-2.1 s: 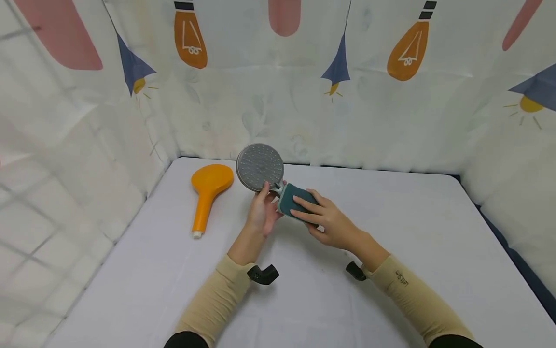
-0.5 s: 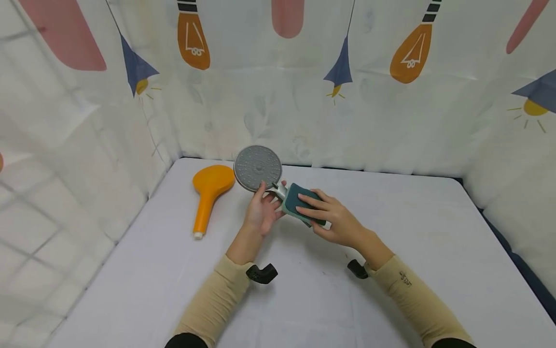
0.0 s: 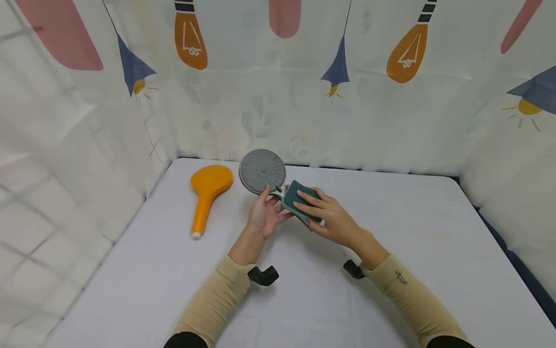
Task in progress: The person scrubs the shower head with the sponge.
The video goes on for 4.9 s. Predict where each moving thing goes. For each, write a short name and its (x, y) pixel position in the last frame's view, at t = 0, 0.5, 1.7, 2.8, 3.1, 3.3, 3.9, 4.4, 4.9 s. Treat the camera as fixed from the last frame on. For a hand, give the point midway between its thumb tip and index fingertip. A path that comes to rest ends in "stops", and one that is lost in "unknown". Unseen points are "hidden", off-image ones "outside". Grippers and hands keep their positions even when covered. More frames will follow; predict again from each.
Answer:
gray shower head: (272, 184) (259, 179) (257, 178) (269, 180) (268, 178) (266, 179) (267, 177) stops
green sponge: (302, 202) (312, 208) (295, 200) (306, 199) (303, 202) (309, 207) (313, 208) (303, 202) (316, 208)
left hand: (263, 184) (249, 178) (248, 178) (259, 179) (256, 178) (255, 178) (257, 177) stops
right hand: (294, 215) (304, 219) (284, 216) (298, 206) (294, 214) (300, 217) (305, 220) (297, 216) (311, 219)

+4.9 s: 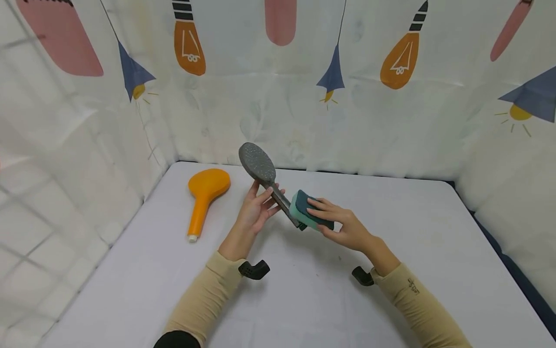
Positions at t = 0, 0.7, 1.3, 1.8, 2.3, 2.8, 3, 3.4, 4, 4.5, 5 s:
gray shower head: (267, 180) (269, 183) (270, 183) (270, 182) (275, 186) (264, 185) (270, 187) (270, 187) (270, 188) (260, 183) (258, 188)
green sponge: (311, 211) (312, 207) (314, 207) (313, 207) (305, 200) (308, 217) (306, 206) (304, 206) (302, 207) (317, 216) (335, 202)
left hand: (257, 181) (265, 186) (254, 181) (258, 180) (266, 185) (255, 183) (261, 184) (260, 185) (260, 186) (249, 182) (243, 185)
right hand: (306, 221) (307, 217) (309, 216) (307, 219) (295, 216) (301, 234) (298, 222) (299, 220) (294, 225) (309, 231) (329, 215)

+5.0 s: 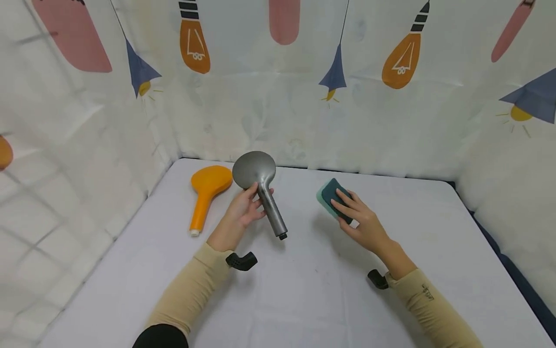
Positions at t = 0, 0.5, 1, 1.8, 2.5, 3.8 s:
gray shower head: (260, 185) (257, 191) (255, 195) (251, 199) stops
green sponge: (335, 199) (353, 195) (369, 192) (405, 193) (412, 200) (414, 201)
left hand: (245, 182) (244, 189) (243, 194) (239, 198) stops
right hand: (329, 212) (346, 205) (361, 195) (396, 192) (405, 198) (402, 201)

